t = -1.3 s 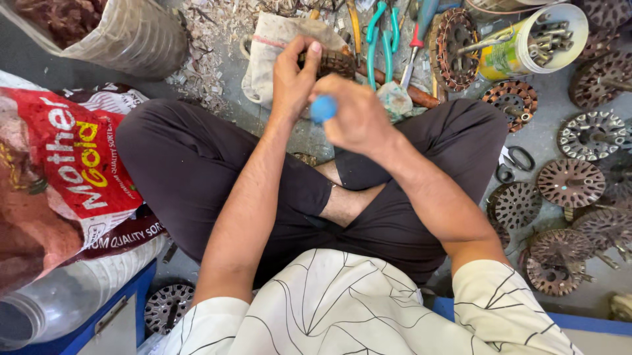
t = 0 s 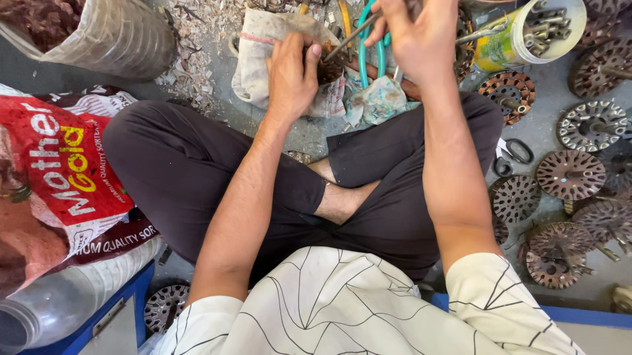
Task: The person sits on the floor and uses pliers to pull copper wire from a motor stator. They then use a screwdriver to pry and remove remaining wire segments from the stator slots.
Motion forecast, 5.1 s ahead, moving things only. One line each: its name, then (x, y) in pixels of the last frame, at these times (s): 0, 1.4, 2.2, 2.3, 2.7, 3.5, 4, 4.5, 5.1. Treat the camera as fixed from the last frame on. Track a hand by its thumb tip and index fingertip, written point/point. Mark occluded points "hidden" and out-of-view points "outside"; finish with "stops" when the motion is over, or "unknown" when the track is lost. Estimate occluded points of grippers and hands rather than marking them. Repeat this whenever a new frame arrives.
blue-handled screwdriver: (375, 19) (403, 22) (338, 108) (398, 90) (425, 43) (381, 24) (334, 86) (415, 41) (410, 16)
motor stator with burnt copper windings: (322, 63) (315, 62) (303, 61) (303, 63) (306, 68) stops
left hand: (317, 47)/(313, 48) (316, 44)/(314, 41) (283, 32)/(286, 37) (281, 33)/(287, 40) (285, 40)/(288, 48) (309, 39)/(299, 41) (303, 35)/(299, 39) (296, 33)/(291, 40) (312, 45)/(307, 40)
right hand: outside (409, 11)/(425, 1) (328, 104)/(332, 94) (370, 83)/(400, 69) (408, 37)/(438, 27) (366, 21)/(378, 12) (320, 84)/(331, 71) (399, 35)/(426, 25) (408, 4)/outside

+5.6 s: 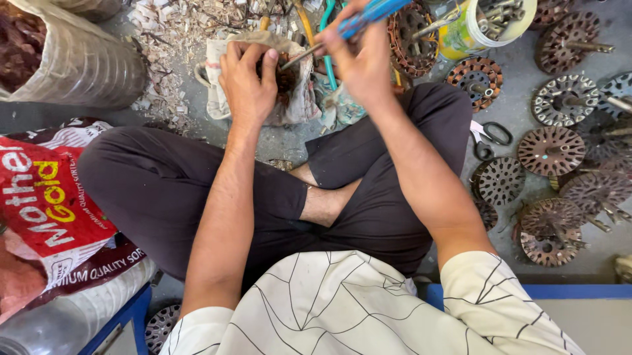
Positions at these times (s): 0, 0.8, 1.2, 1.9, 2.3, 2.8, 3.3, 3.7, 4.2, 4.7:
blue-handled screwdriver: (344, 31) (334, 74) (306, 80) (351, 54) (324, 42) (336, 43) (360, 44) (351, 47) (319, 22) (310, 56)
left hand: (273, 52)/(269, 53) (253, 47)/(254, 54) (256, 50)/(256, 51) (275, 57)/(265, 51) (258, 53)/(252, 50) (250, 54)/(252, 54) (254, 50)/(255, 46) (254, 53)/(255, 50) (258, 55)/(258, 55) (263, 53)/(262, 51)
right hand: (328, 32)/(344, 16) (315, 73)/(330, 64) (286, 84)/(291, 76) (332, 52)/(350, 37) (313, 42)/(327, 24) (321, 43)/(337, 23) (344, 43)/(370, 25) (332, 45)/(357, 29) outside/(323, 3) (299, 60)/(310, 47)

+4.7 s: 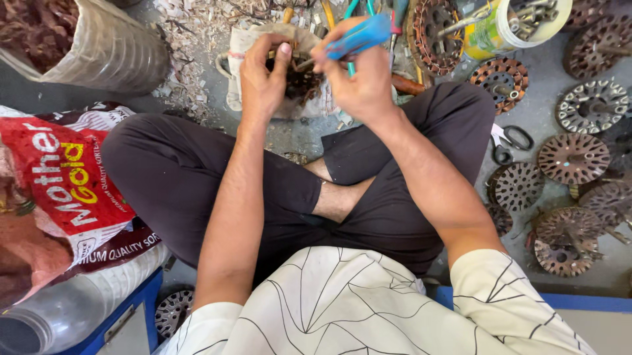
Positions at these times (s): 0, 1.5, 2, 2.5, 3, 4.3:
blue-handled screwdriver: (334, 50) (317, 71) (305, 76) (310, 82) (306, 84) (300, 71)
motor stator with burnt copper windings: (297, 76) (292, 75) (291, 74) (289, 74) (288, 74) (284, 75)
right hand: (323, 53)/(334, 40) (305, 74)/(309, 57) (301, 78)/(296, 68) (305, 83)/(297, 73) (303, 85)/(299, 73) (285, 71)/(294, 70)

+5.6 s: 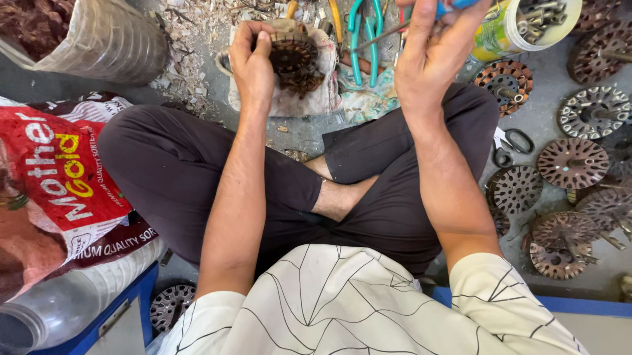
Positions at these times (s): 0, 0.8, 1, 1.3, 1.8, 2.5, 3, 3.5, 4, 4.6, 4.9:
blue-handled screwdriver: (420, 19) (388, 29) (378, 33) (378, 34) (373, 37) (350, 12) (338, 63) (397, 21) (368, 7) (305, 101) (348, 74)
left hand: (266, 33)/(271, 34) (280, 33)/(276, 37) (281, 33)/(278, 37) (282, 33)/(277, 37) (283, 33)/(278, 38) (284, 34)/(280, 37) (289, 31)/(292, 30) (297, 36)/(292, 32) (297, 39)/(292, 39) (287, 30)/(279, 34) (284, 33)/(278, 38)
right hand: (423, 2)/outside (368, 32)/(398, 11) (362, 34)/(387, 13) (361, 36)/(388, 17) (357, 39)/(385, 18) (341, 0)/outside (322, 66)/(331, 56) (379, 19)/(396, 9) outside (301, 94)/(300, 86) (331, 72)/(336, 66)

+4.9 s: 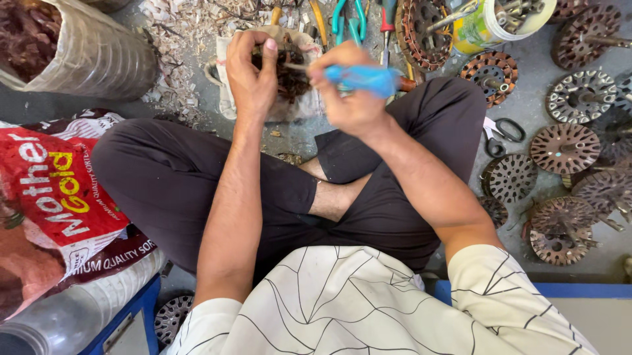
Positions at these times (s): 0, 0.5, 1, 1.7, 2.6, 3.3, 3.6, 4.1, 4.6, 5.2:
blue-handled screwdriver: (334, 74) (393, 41) (361, 26) (303, 97) (293, 74) (291, 131) (314, 97) (300, 87) (297, 90) (353, 12)
motor stator with burnt copper windings: (285, 70) (285, 72) (288, 73) (286, 66) (278, 71) (280, 69) (280, 67) (272, 67) (275, 66) (285, 70)
left hand: (270, 39)/(265, 44) (253, 42)/(257, 43) (273, 46)/(275, 35) (272, 37)/(273, 32) (272, 44)/(273, 33) (252, 32)/(257, 37) (256, 35)/(261, 41) (250, 43)/(265, 43) (255, 49)/(266, 41) (281, 37)/(274, 36)
right hand: (317, 73)/(321, 67) (376, 34)/(396, 24) (341, 27)/(352, 21) (286, 94)/(288, 83) (286, 74)/(287, 60) (297, 135)/(293, 131) (303, 100)/(300, 88) (287, 77)/(267, 63) (287, 88)/(270, 79) (359, 29)/(368, 16)

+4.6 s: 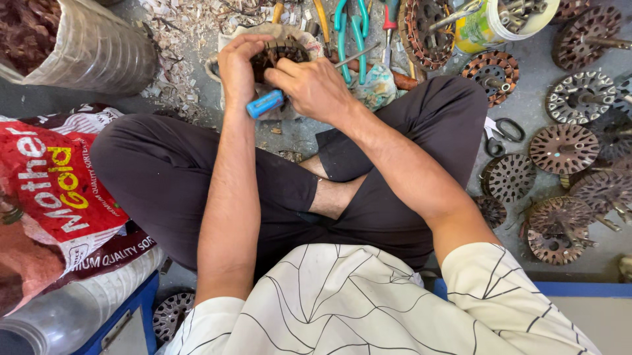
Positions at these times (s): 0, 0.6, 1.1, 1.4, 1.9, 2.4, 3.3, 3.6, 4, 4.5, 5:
blue-handled screwdriver: (298, 87) (357, 8) (397, 9) (381, 9) (350, 7) (295, 105) (396, 14) (354, 34) (367, 28) (304, 64) (306, 71)
motor stator with burnt copper windings: (276, 63) (286, 67) (288, 69) (289, 69) (287, 73) (285, 63) (291, 72) (292, 72) (293, 70) (288, 77) (287, 77)
left hand: (256, 45)/(268, 37) (283, 34)/(276, 32) (282, 36)/(276, 38) (284, 37)/(278, 40) (288, 41)/(281, 43) (275, 34)/(275, 39) (278, 34)/(278, 31) (279, 33)/(281, 33) (284, 35)/(283, 28) (290, 36)/(284, 36) (287, 37)/(282, 37)
right hand: (288, 85)/(271, 75) (362, 26)/(372, 13) (409, 4)/outside (390, 3)/outside outside (283, 111)/(290, 91) (391, 12)/outside (342, 39)/(347, 26) (346, 44)/(353, 30) (295, 63)/(298, 60) (298, 70)/(296, 63)

